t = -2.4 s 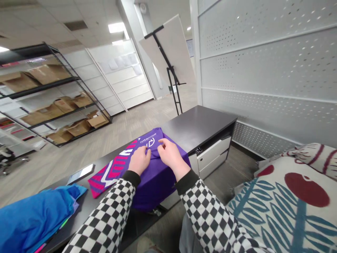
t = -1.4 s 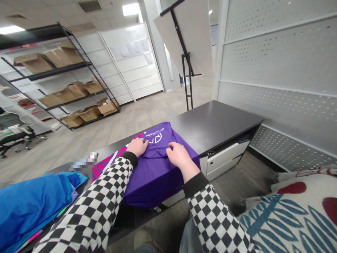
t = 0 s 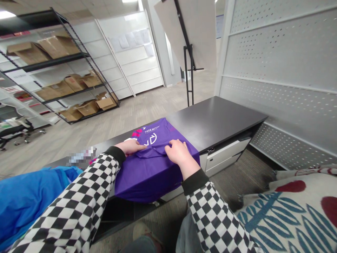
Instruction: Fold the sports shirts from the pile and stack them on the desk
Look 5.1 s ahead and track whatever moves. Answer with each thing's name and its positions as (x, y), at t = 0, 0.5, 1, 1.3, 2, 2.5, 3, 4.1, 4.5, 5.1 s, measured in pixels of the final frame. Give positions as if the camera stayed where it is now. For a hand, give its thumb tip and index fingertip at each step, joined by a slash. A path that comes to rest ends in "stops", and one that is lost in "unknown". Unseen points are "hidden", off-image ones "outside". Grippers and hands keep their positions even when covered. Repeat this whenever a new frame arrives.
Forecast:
purple sports shirt with pink stripes: (154, 157) (153, 158) (156, 158) (154, 160) (157, 159) (157, 159) (157, 160) (168, 153) (160, 153) (162, 156)
left hand: (147, 148)/(139, 151) (148, 149)/(149, 143) (155, 161)/(155, 163) (152, 148)/(151, 152) (147, 151)/(146, 143) (146, 151)/(146, 144) (145, 151)/(147, 144) (148, 150)/(149, 146) (153, 153)/(151, 144) (129, 149)/(129, 145)
right hand: (167, 146)/(167, 147) (168, 148)/(168, 145) (168, 148)/(168, 146) (169, 146)/(168, 143) (169, 120)/(171, 122) (170, 121)/(171, 123) (172, 119)/(174, 121) (173, 122)/(174, 118) unknown

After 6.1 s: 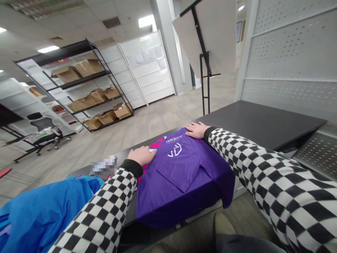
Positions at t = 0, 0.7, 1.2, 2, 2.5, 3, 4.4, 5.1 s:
purple sports shirt with pink stripes: (175, 171) (174, 171) (173, 168) (171, 169) (171, 169) (171, 169) (171, 163) (172, 171)
right hand: (185, 133)/(184, 127) (179, 130)/(180, 124) (175, 137)/(177, 128) stops

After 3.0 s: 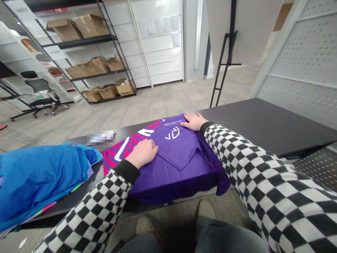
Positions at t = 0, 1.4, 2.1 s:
left hand: (156, 146)/(154, 151) (184, 158)/(179, 164) (134, 189)/(136, 169)

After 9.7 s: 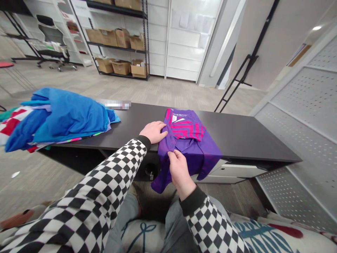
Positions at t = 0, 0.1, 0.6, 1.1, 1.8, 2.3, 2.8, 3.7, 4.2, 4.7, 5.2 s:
left hand: (167, 132)/(167, 126) (167, 132)/(167, 126) (167, 131)/(167, 126) (169, 134)/(170, 126) (162, 132)/(165, 132) (165, 132)/(168, 130) (166, 132)/(167, 128) (192, 149)/(188, 149) (182, 149)/(183, 150) (182, 150)/(183, 150) (186, 147)/(184, 149)
right hand: (169, 151)/(171, 157) (172, 151)/(173, 156) (178, 163)/(176, 164) (176, 154)/(176, 160) (177, 155)/(176, 161) (200, 136)/(199, 139) (203, 137)/(200, 134) (201, 133)/(199, 133) (201, 133)/(199, 133) (204, 135)/(199, 133) (207, 139)/(202, 137)

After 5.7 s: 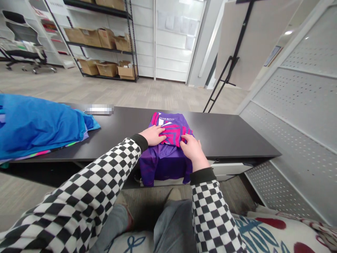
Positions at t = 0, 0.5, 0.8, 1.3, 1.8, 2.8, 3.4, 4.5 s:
purple sports shirt with pink stripes: (168, 148) (160, 143) (162, 143) (163, 144) (162, 142) stops
left hand: (167, 137)/(165, 130) (156, 128)/(155, 122) (144, 114)/(144, 115) (145, 118)/(144, 119) (140, 114)/(141, 117) (142, 112)/(139, 114) (139, 111)/(138, 113) (156, 120)/(154, 110)
right hand: (182, 142)/(180, 138) (165, 136)/(167, 132) (177, 117)/(178, 119) (176, 118)/(177, 120) (179, 117)/(179, 120) (176, 115)/(179, 117) (176, 115)/(178, 115) (168, 119)/(170, 115)

